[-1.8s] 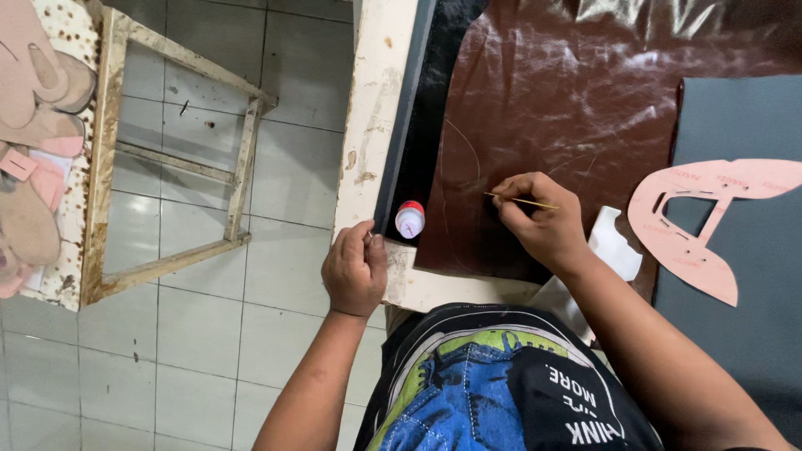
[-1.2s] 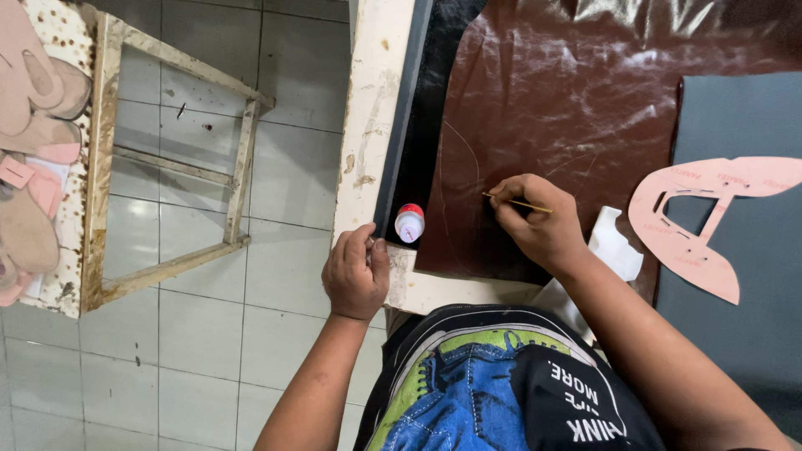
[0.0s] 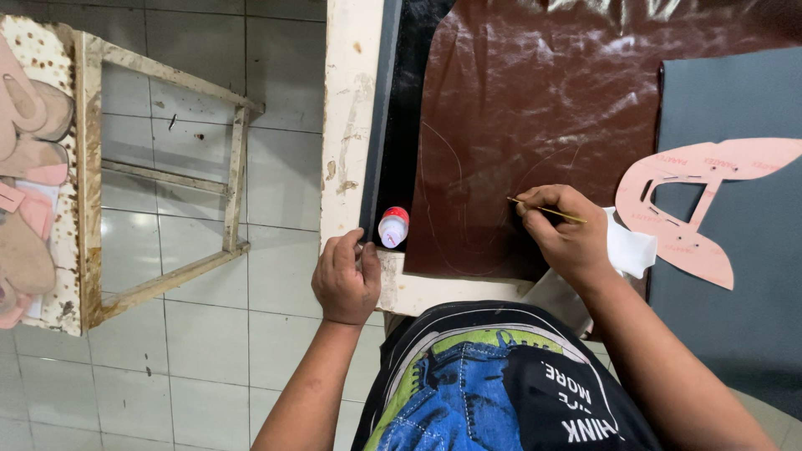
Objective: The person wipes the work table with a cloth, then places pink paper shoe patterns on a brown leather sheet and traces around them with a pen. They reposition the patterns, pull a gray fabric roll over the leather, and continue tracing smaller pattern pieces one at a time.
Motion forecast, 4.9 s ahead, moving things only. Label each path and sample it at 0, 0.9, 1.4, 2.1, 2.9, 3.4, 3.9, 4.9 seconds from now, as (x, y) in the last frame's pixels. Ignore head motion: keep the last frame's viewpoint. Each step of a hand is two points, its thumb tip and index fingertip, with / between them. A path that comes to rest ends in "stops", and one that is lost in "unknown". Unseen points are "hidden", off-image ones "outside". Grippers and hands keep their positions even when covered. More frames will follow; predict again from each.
thin gold pen refill: (549, 210) (567, 195) (569, 242) (556, 190) (544, 137) (582, 162) (583, 173) hidden
small bottle with red cap: (393, 227) (393, 227) (393, 227) (435, 262) (116, 174) (152, 183) (146, 180) (58, 188)
white cloth: (617, 257) (617, 257) (566, 255) (489, 211) (60, 187) (23, 174) stops
pink U-shaped paper shoe pattern: (703, 204) (703, 204) (703, 204) (703, 204) hidden hidden hidden (680, 145)
left hand: (371, 243)/(360, 232) (370, 237)/(358, 226) (398, 229)/(361, 189) (463, 256)/(455, 221) (152, 144)/(125, 149) (193, 157)/(180, 168) (189, 157)/(163, 162) (440, 191)/(441, 156)
right hand: (525, 210)/(529, 203) (585, 188)/(578, 191) (548, 268)/(572, 232) (523, 209)/(521, 194) (536, 156)/(547, 139) (569, 174)/(583, 163) (574, 192)/(586, 178) (648, 195)/(702, 183)

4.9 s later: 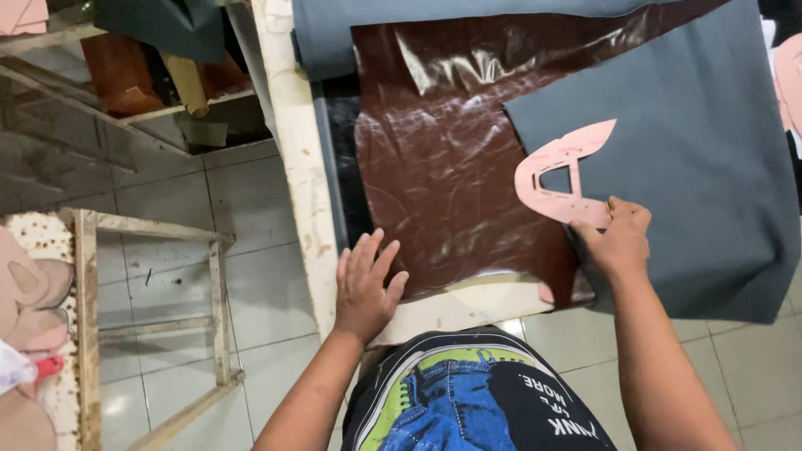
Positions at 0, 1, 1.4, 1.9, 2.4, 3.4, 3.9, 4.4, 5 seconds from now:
thin gold pen refill: hidden (507, 200) (503, 193) (497, 185) (491, 178) (500, 174) (500, 176) (500, 176) (490, 172)
pink U-shaped paper shoe pattern: (574, 178) (428, 222) (427, 245) (431, 199) (428, 184) (427, 182) (426, 181) stops
left hand: (401, 275)/(392, 245) (409, 284)/(391, 249) (445, 306)/(399, 253) (410, 237)/(395, 211) (389, 216)/(370, 181) (392, 215)/(378, 186) (388, 217)/(381, 186) (394, 217)/(385, 189) (398, 219)/(386, 195)
right hand: (575, 223)/(609, 201) (493, 206)/(503, 180) (474, 236)/(452, 236) (467, 197)/(470, 192) (471, 187)/(480, 175) (478, 188)/(487, 156) (477, 190)/(486, 157) (478, 190)/(488, 158) (480, 189)/(482, 151)

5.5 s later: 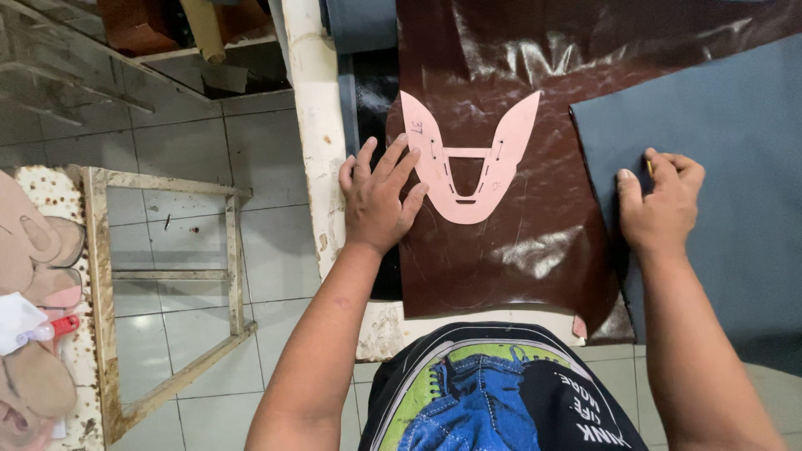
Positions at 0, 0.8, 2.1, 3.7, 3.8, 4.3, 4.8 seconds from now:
thin gold pen refill: (649, 165) (641, 160) hidden hidden (589, 214) hidden hidden
pink U-shaped paper shoe pattern: (467, 153) (467, 153) (480, 158) (587, 255) stops
brown leather sheet with gray backing: (570, 132) (562, 122) (570, 117) (574, 109) (586, 111) (586, 105) (612, 132)
left hand: (424, 187)/(416, 155) (416, 175)/(404, 143) (424, 170)/(403, 133) (442, 237)/(425, 195) (444, 233)/(427, 192) (459, 233)/(437, 189) (450, 241)/(436, 199)
right hand: (623, 176)/(648, 157) (618, 169)/(644, 151) (526, 159)/(527, 156) (710, 177)/(744, 153) (568, 238)/(601, 191) (787, 168)/(794, 166) (786, 151)/outside

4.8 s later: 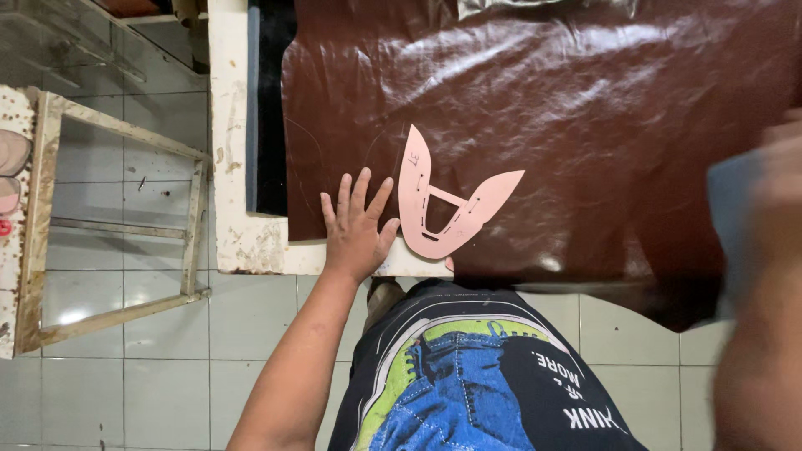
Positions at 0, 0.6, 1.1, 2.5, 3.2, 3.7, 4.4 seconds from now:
thin gold pen refill: hidden (516, 184) (526, 186) hidden hidden hidden (536, 215)
pink U-shaped paper shoe pattern: (447, 198) (462, 172) (465, 177) (474, 169) (465, 177) (445, 181) (447, 182)
left hand: (398, 225)/(387, 182) (410, 209)/(407, 173) (416, 208)/(423, 177) (436, 226)/(426, 186) (430, 191)/(428, 150) (408, 215)/(410, 192) (407, 211)/(412, 189)
right hand: (709, 164)/(735, 142) (491, 208)/(515, 172) (498, 214)/(526, 178) (491, 223)/(502, 206) (518, 201)/(528, 177) (511, 217)/(514, 195) (527, 219)/(521, 201)

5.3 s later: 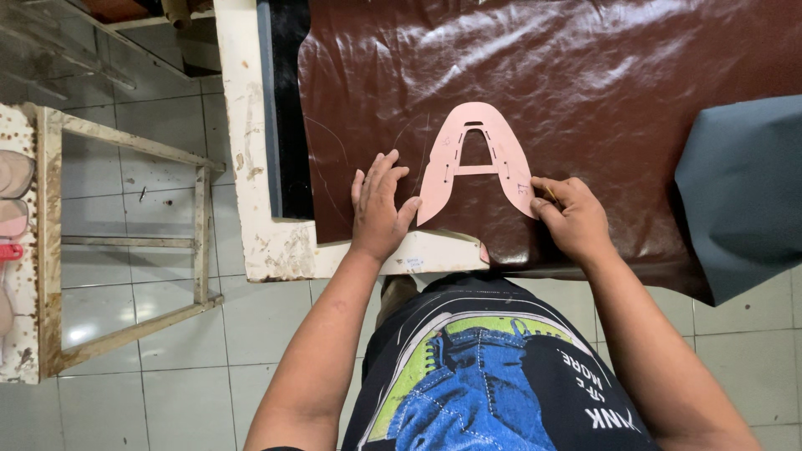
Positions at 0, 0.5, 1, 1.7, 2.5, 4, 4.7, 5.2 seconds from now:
pink U-shaped paper shoe pattern: (476, 170) (476, 169) (475, 169) (473, 167) (473, 170) (484, 170) (498, 168) (478, 171)
left hand: (418, 201)/(405, 172) (416, 201)/(405, 175) (418, 201)/(405, 174) (416, 201)/(404, 174) (416, 203)/(406, 179) (526, 228)/(512, 175) (539, 210)/(536, 176) (534, 222)/(522, 168)
right hand: (536, 203)/(534, 181) (535, 203)/(533, 180) (536, 203)/(534, 180) (536, 199)/(532, 179) (534, 205)/(532, 182) (509, 162)/(501, 154) (433, 208)/(437, 206) (461, 149)/(458, 136)

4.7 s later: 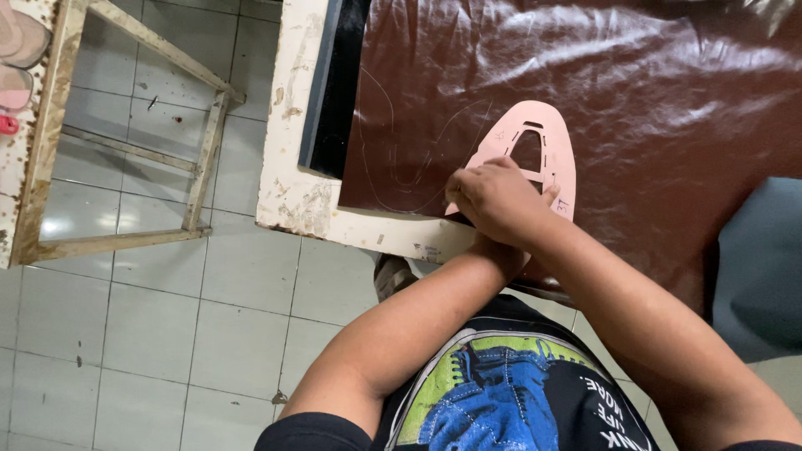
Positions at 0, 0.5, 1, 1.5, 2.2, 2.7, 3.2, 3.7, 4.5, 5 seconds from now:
thin gold pen refill: hidden hidden hidden (578, 194) (567, 249) (565, 247) (543, 204) (556, 189) (554, 195) (548, 182)
pink U-shaped paper shoe pattern: (526, 173) (506, 170) (522, 174) (512, 175) stops
left hand: (553, 226)/(561, 191) (546, 237)/(551, 180) (540, 231)/(555, 186) (525, 230)/(544, 190) (514, 229)/(537, 192) (515, 228)/(537, 191) (503, 222)/(512, 172) (491, 215)/(517, 179) stops
right hand: (453, 195)/(457, 194) (498, 143)/(498, 129) (541, 98)/(546, 97) (580, 196)/(582, 194) (570, 255)/(573, 248) (560, 253)/(564, 244) (543, 208)/(548, 202) (540, 192)/(547, 183) (539, 197)/(539, 190) (538, 184)/(544, 175)

